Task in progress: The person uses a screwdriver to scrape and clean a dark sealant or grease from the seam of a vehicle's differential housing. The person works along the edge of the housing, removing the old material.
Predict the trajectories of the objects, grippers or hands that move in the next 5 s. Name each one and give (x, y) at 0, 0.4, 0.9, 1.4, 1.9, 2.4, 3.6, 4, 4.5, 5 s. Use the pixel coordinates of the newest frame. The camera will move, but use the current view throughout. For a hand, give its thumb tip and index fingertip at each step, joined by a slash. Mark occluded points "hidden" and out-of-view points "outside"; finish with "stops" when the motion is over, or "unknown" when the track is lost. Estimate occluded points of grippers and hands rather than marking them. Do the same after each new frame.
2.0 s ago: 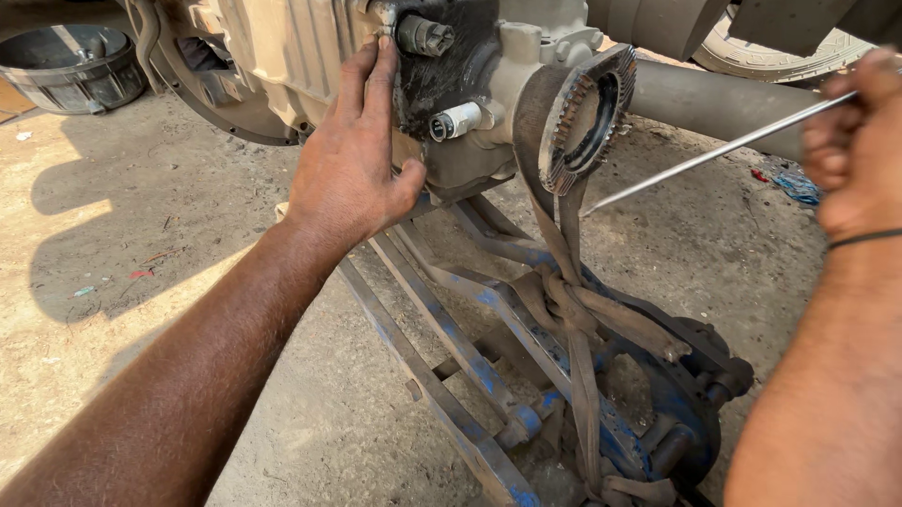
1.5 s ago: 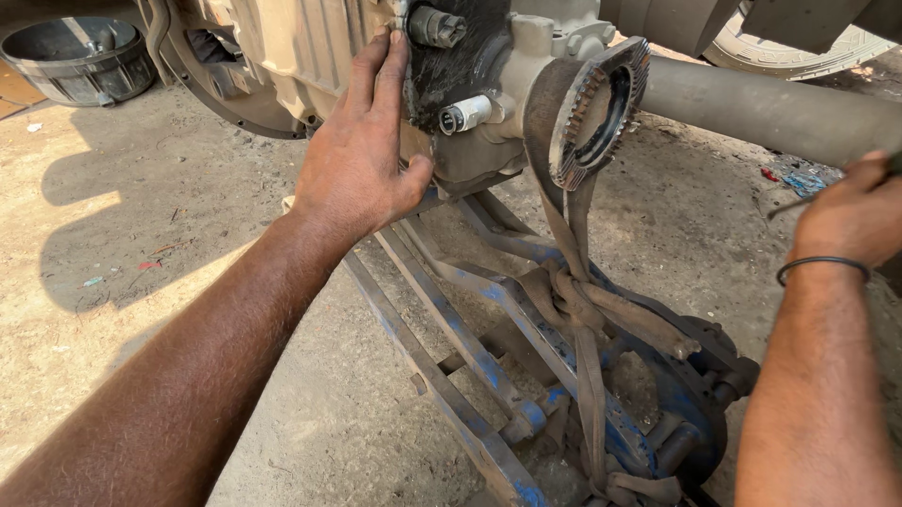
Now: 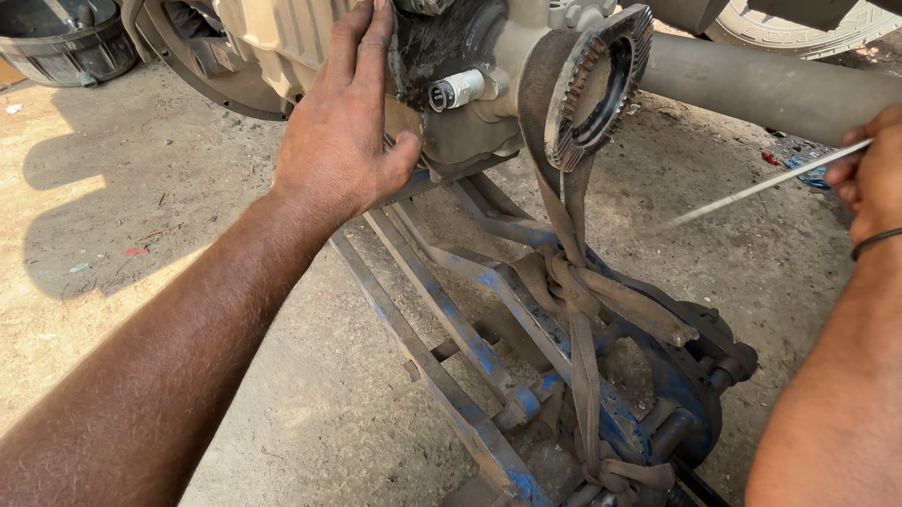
long green-handled screwdriver: (803, 169) (812, 80) (619, 84) (454, 234) (440, 293) (426, 285) (480, 244) (491, 242) (455, 267) (474, 250)
left hand: (396, 137)/outside (395, 136)/(371, 1) (381, 134)/(380, 4) (388, 156)/(386, 21) (448, 125)/(405, 24) (428, 136)/(400, 30) (427, 138)/(393, 30) stops
right hand: (860, 125)/(833, 137) (800, 58)/(776, 76) (735, 26)/(632, 49) (473, 267)/(451, 237) (432, 332)/(441, 300) (410, 329)/(428, 297) (475, 286)/(470, 255) (489, 285)/(481, 249) (475, 292)/(470, 266) (478, 291)/(473, 262)

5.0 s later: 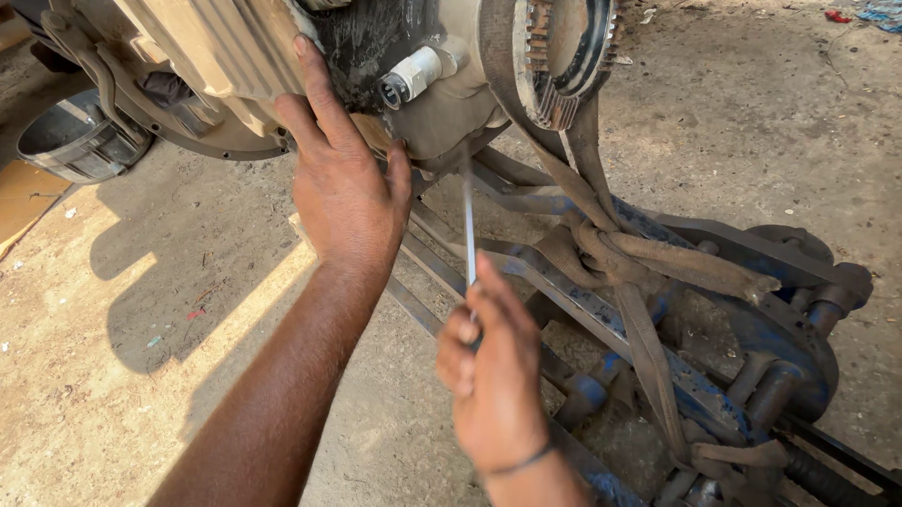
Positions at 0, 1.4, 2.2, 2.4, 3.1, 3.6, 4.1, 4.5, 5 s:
long green-handled screwdriver: (471, 253) (483, 231) (482, 229) (445, 282) (475, 247) (462, 263) (426, 291) (428, 322) (410, 305)
left hand: (388, 150)/(291, 54) (375, 153)/(280, 50) (370, 152)/(276, 51) (365, 147)/(278, 48) (374, 148)/(279, 45) (371, 149)/(281, 49) (371, 148)/(280, 48) (375, 147)/(284, 51) (379, 144)/(290, 49)
right hand: (484, 298)/(476, 265) (477, 281)/(475, 246) (474, 283)/(478, 244) (461, 313)/(463, 277) (486, 276)/(489, 243) (460, 311)/(468, 271) (415, 337)/(429, 295) (418, 352)/(410, 322) (407, 349)/(415, 312)

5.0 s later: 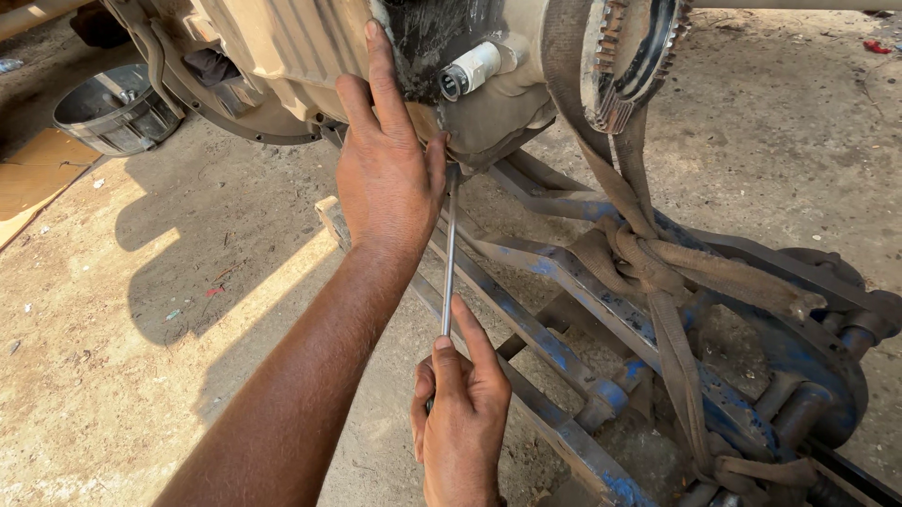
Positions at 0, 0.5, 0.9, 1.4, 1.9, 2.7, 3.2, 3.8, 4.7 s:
long green-handled screwdriver: (447, 296) (464, 293) (484, 279) (497, 265) (536, 221) (474, 288) (461, 282) (489, 253) (460, 279)
left hand: (427, 137)/(362, 38) (430, 137)/(361, 39) (431, 139)/(363, 34) (432, 140)/(361, 35) (431, 139)/(361, 37) (410, 146)/(365, 38) (415, 145)/(351, 37) (418, 128)/(349, 39) (402, 133)/(352, 41)
right hand: (444, 338)/(450, 304) (461, 333)/(465, 299) (485, 308)/(487, 277) (501, 288)/(507, 253) (520, 279)/(527, 243) (468, 341)/(480, 299) (464, 315)/(475, 268) (477, 306)/(486, 265) (458, 321)/(465, 268)

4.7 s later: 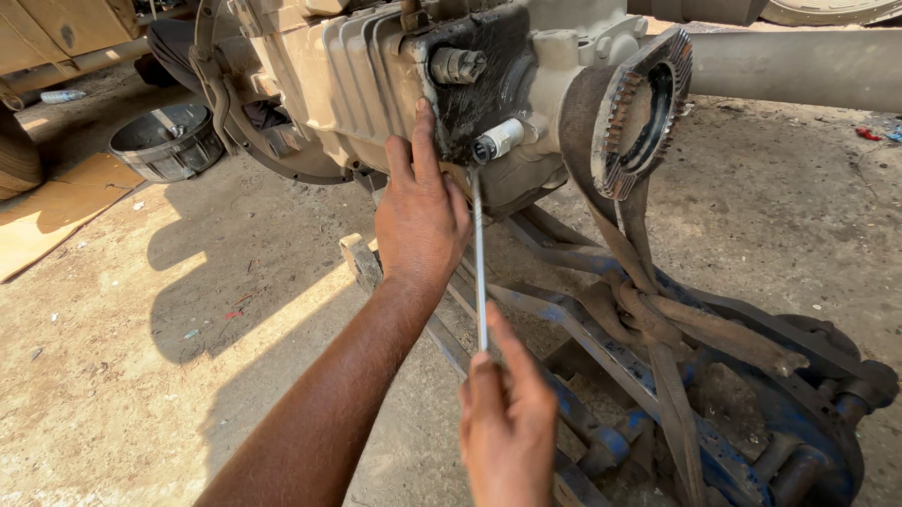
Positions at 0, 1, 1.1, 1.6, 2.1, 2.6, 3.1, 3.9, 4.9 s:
long green-handled screwdriver: (482, 313) (492, 320) (492, 318) (519, 285) (492, 326) (515, 298) (481, 328) (467, 311) (490, 289)
left hand: (440, 181)/(410, 106) (457, 197)/(414, 107) (458, 197)/(412, 106) (455, 200)/(414, 109) (449, 193)/(413, 105) (447, 199)/(416, 108) (462, 196)/(410, 109) (482, 175)/(419, 114) (444, 180)/(411, 108)
right hand: (478, 350)/(487, 303) (489, 326)/(504, 285) (491, 326)/(504, 284) (501, 312)/(508, 271) (494, 325)/(505, 283) (496, 319)/(507, 275) (484, 322)/(499, 282) (458, 327)/(467, 292) (484, 320)/(494, 275)

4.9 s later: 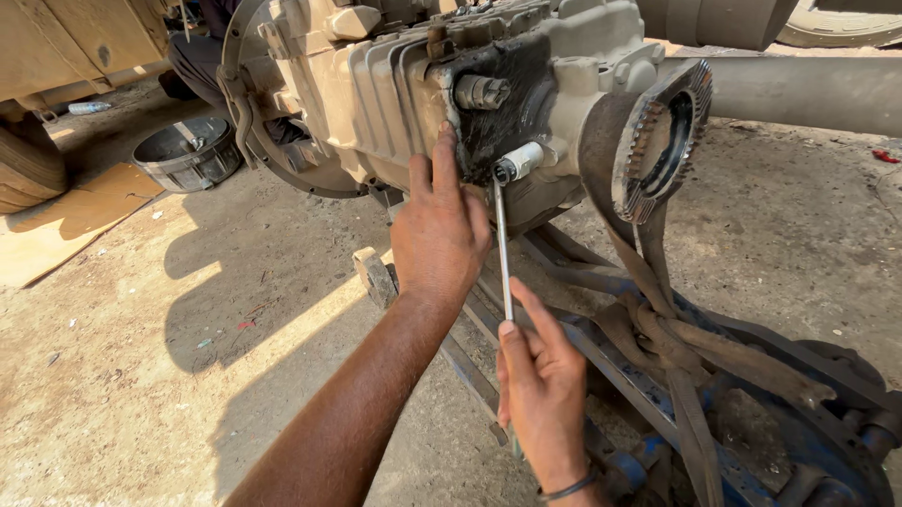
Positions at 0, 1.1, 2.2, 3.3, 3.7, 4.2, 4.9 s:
long green-handled screwdriver: (507, 310) (514, 302) (460, 257) (443, 227) (445, 341) (481, 344) (490, 343)
left hand: (464, 200)/(435, 130) (465, 200)/(438, 129) (440, 191)/(444, 132) (460, 197)/(440, 135) (430, 200)/(434, 131) (466, 219)/(436, 131) (474, 225)/(437, 133)
right hand: (501, 341)/(512, 295) (506, 327)/(512, 283) (458, 230)/(424, 233) (458, 192)/(423, 204) (454, 308)/(418, 316) (496, 330)/(470, 329) (502, 316)/(481, 311)

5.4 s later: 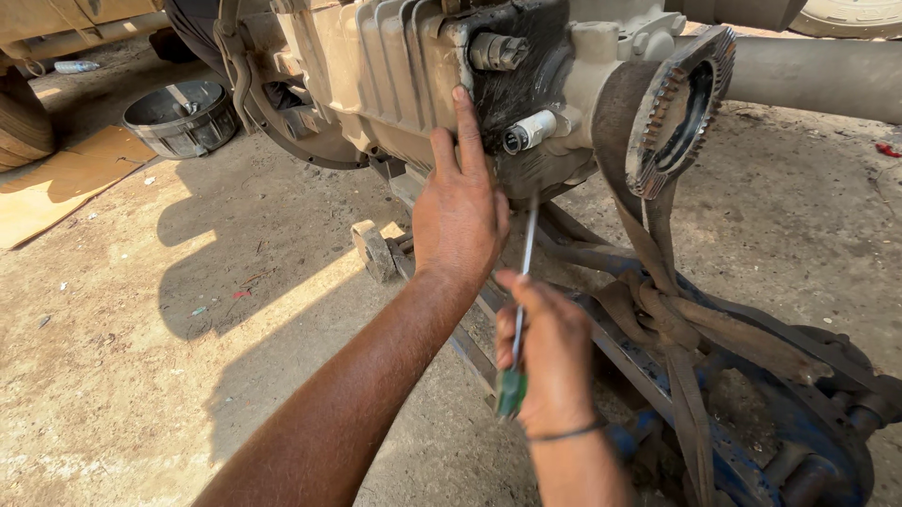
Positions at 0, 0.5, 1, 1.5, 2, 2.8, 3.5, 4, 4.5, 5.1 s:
long green-handled screwdriver: (523, 299) (562, 268) (516, 303) (530, 291) (562, 263) (539, 280) (563, 244) (533, 293) (501, 312) (533, 282)
left hand: (483, 196)/(448, 96) (478, 196)/(455, 94) (485, 194)/(453, 92) (490, 195)/(447, 97) (488, 184)/(449, 90) (479, 181)/(452, 91) (481, 180)/(449, 89) (481, 178)/(450, 91) (486, 188)/(445, 92) (476, 196)/(456, 130)
right hand: (520, 281)/(501, 278) (547, 265)/(526, 261) (525, 272)/(508, 272) (533, 268)/(518, 265) (541, 262)/(525, 259) (519, 278)/(504, 272) (542, 240)/(525, 242) (528, 268)/(510, 268) (507, 285)/(490, 292) (510, 282)/(493, 282)

